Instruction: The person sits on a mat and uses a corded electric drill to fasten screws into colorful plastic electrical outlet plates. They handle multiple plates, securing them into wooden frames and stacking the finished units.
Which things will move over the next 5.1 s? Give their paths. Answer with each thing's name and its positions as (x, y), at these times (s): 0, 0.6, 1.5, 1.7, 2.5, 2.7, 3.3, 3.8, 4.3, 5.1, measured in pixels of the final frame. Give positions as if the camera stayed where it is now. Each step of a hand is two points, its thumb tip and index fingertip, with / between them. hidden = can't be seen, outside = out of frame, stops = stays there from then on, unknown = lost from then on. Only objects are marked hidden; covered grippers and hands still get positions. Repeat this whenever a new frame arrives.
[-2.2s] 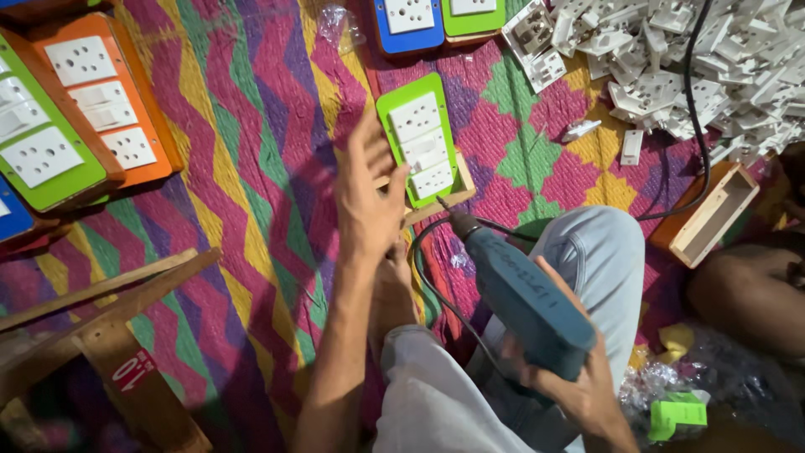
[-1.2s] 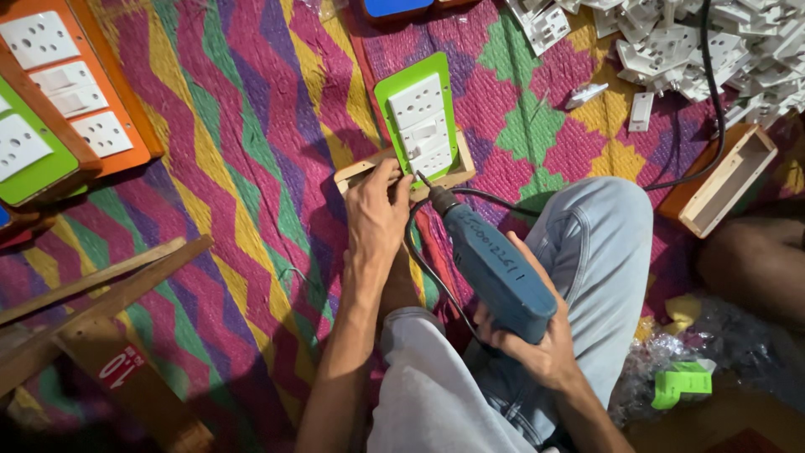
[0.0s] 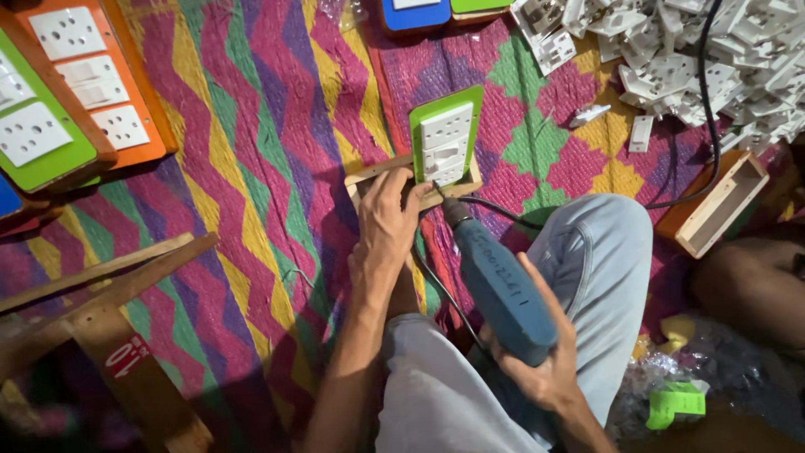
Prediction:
blue corded electric drill: (503, 284) (506, 277) (503, 275) (504, 274) (504, 275) (508, 275) (505, 273) (495, 277) (527, 259) (508, 282)
left hand: (423, 183)/(409, 177) (427, 174)/(409, 157) (426, 175)/(412, 161) (426, 177)/(412, 161) (420, 173)/(408, 163) (421, 174)/(410, 161) (421, 173)/(407, 164) (422, 173)/(413, 168) (423, 174)/(411, 168) (421, 175)/(415, 162)
right hand: (500, 352)/(523, 259) (505, 345)/(527, 247) (501, 342)/(525, 245) (502, 343)/(526, 244) (510, 344)/(526, 243) (512, 344)/(529, 241) (518, 342)/(524, 239) (536, 354)/(507, 241) (598, 270)/(501, 264) (552, 300)/(499, 273)

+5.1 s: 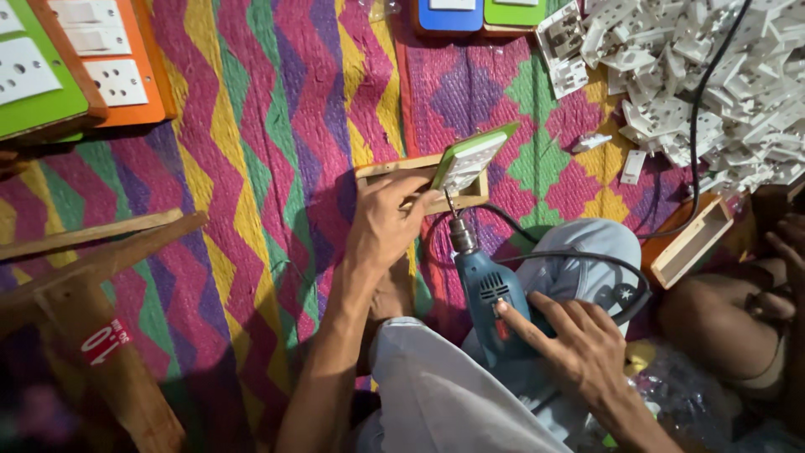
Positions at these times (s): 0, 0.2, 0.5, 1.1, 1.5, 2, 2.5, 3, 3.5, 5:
blue corded electric drill: (501, 308) (503, 312) (533, 298) (474, 263) (485, 263) stops
green outlet plate: (472, 157) (469, 176) (465, 228) (350, 377) (463, 351) (485, 363) (414, 360) (399, 376) (433, 351) (391, 318)
left hand: (434, 192)/(429, 178) (442, 198)/(441, 176) (416, 206)/(431, 196) (358, 320)/(385, 327) (479, 317)/(524, 310) (512, 312)/(526, 315) (385, 237)/(377, 243) (381, 237)/(366, 243) (437, 263)/(449, 278) (393, 356)/(402, 338)
right hand: (545, 333)/(499, 302) (548, 347)/(509, 309) (553, 364)/(554, 283) (494, 344)/(493, 296) (514, 343)/(531, 305) (535, 338)/(539, 309) (536, 327)/(535, 301) (521, 337)/(522, 305) (538, 334)/(537, 315) (515, 320)/(518, 291)

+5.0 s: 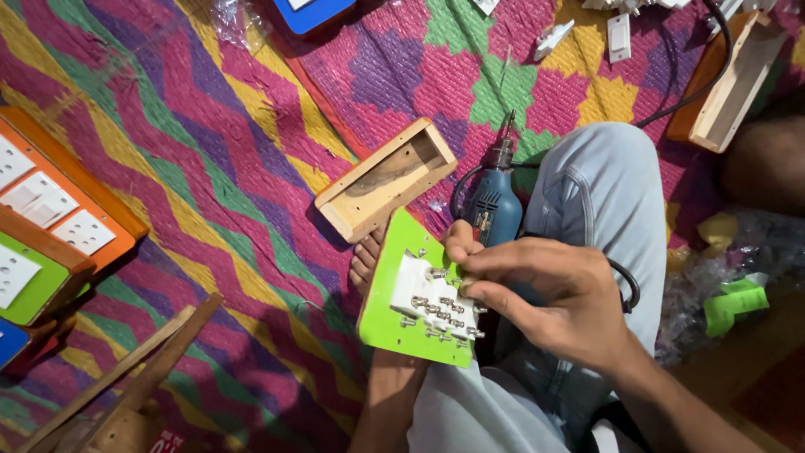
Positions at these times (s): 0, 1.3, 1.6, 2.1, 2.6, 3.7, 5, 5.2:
blue corded electric drill: (493, 205) (493, 205) (493, 205) (493, 205) (493, 205) (493, 205) (545, 209) (500, 236)
green outlet plate: (418, 293) (413, 274) (416, 274) (420, 272) (413, 269) (414, 263) (386, 139) (387, 144)
left hand: (433, 328)/(436, 306) (406, 212)/(398, 206) (404, 229)/(396, 222) (414, 244)/(409, 235) (430, 257)/(427, 247) (393, 248)/(425, 234) (369, 167)/(359, 149) (372, 166)/(360, 147)
right hand: (479, 288)/(471, 258) (490, 261)/(506, 235) (488, 260)/(507, 240) (483, 262)/(492, 244) (469, 280)/(473, 258) (464, 282)/(474, 251) (552, 292)/(572, 193) (525, 313)/(550, 201)

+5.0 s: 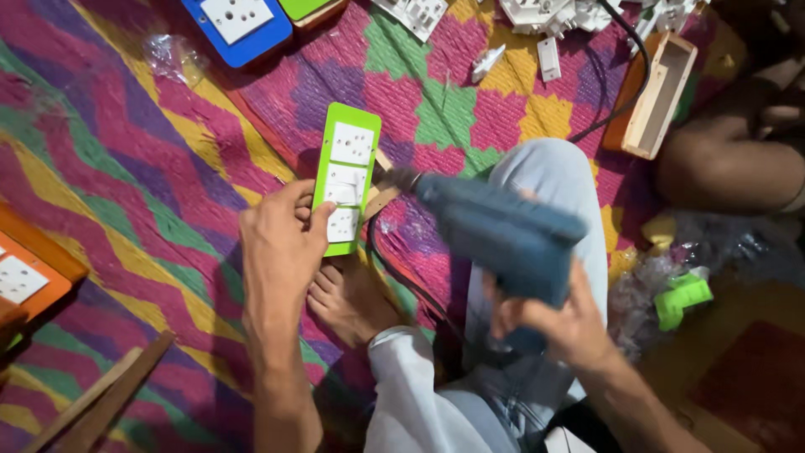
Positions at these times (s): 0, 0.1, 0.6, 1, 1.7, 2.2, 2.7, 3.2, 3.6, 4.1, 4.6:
blue corded electric drill: (503, 233) (463, 261) (464, 262) (476, 252) (472, 241) (472, 256) stops
green outlet plate: (345, 180) (345, 184) (348, 181) (355, 168) (360, 158) (362, 156) (362, 159) stops
left hand: (329, 207)/(320, 191) (332, 206)/(320, 189) (335, 208)/(322, 189) (342, 192)/(333, 176) (338, 181)/(332, 163) (341, 184)/(334, 146) (345, 178)/(335, 153) stops
right hand: (508, 313)/(518, 218) (485, 335)/(498, 227) (475, 325)/(489, 233) (480, 314)/(494, 229) (478, 304)/(484, 211) (479, 325)/(483, 220) stops

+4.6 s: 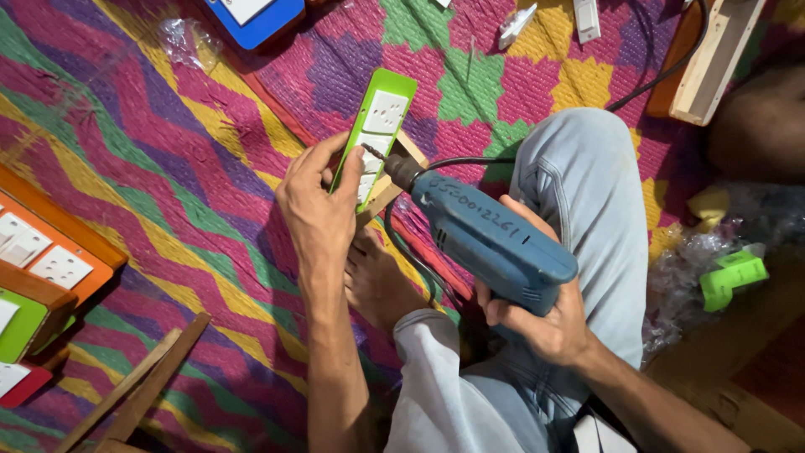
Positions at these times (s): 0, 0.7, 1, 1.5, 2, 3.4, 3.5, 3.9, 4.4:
blue corded electric drill: (489, 237) (484, 237) (483, 238) (525, 225) (532, 217) (529, 198) (532, 202) (547, 197) (531, 202)
green outlet plate: (375, 138) (378, 141) (379, 138) (392, 142) (398, 133) (340, 214) (340, 214) (354, 204) (324, 186)
wooden box frame: (385, 184) (385, 184) (385, 184) (385, 184) (385, 184) (385, 184) (385, 184) (299, 195) (284, 221)
left hand: (358, 152)/(344, 132) (358, 152)/(349, 131) (357, 153)/(351, 135) (380, 141)/(380, 96) (386, 141)/(387, 98) (371, 272)/(347, 269) (372, 262)/(340, 268) (391, 215)/(340, 162) (374, 194)/(314, 109)
right hand: (501, 312)/(508, 203) (492, 304)/(498, 198) (493, 301)/(500, 203) (526, 295)/(542, 188) (527, 283)/(543, 186) (521, 239)/(538, 201) (525, 239)/(540, 196) (536, 243)/(548, 176) (532, 246)/(542, 166)

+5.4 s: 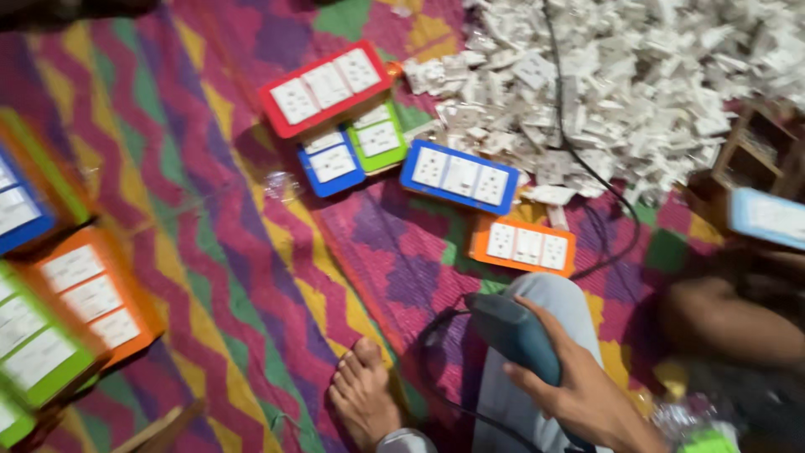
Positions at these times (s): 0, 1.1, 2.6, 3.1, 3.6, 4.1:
blue corded electric drill: (518, 337) (530, 330) (447, 357) (439, 358) (434, 367) (425, 363)
blue outlet plate on wooden frame: (459, 177) (369, 294) (344, 300) (332, 307) (337, 308) (325, 312)
left hand: (297, 345)/(252, 320) (381, 312)/(368, 258) (369, 301)/(356, 273) (372, 307)/(357, 274) (366, 306)/(347, 280) (369, 307)/(351, 275)
right hand: (509, 371)/(517, 302) (536, 387)/(531, 330) (468, 418)/(458, 325) (457, 416)/(447, 324) (456, 425)/(439, 330) (454, 423)/(434, 327)

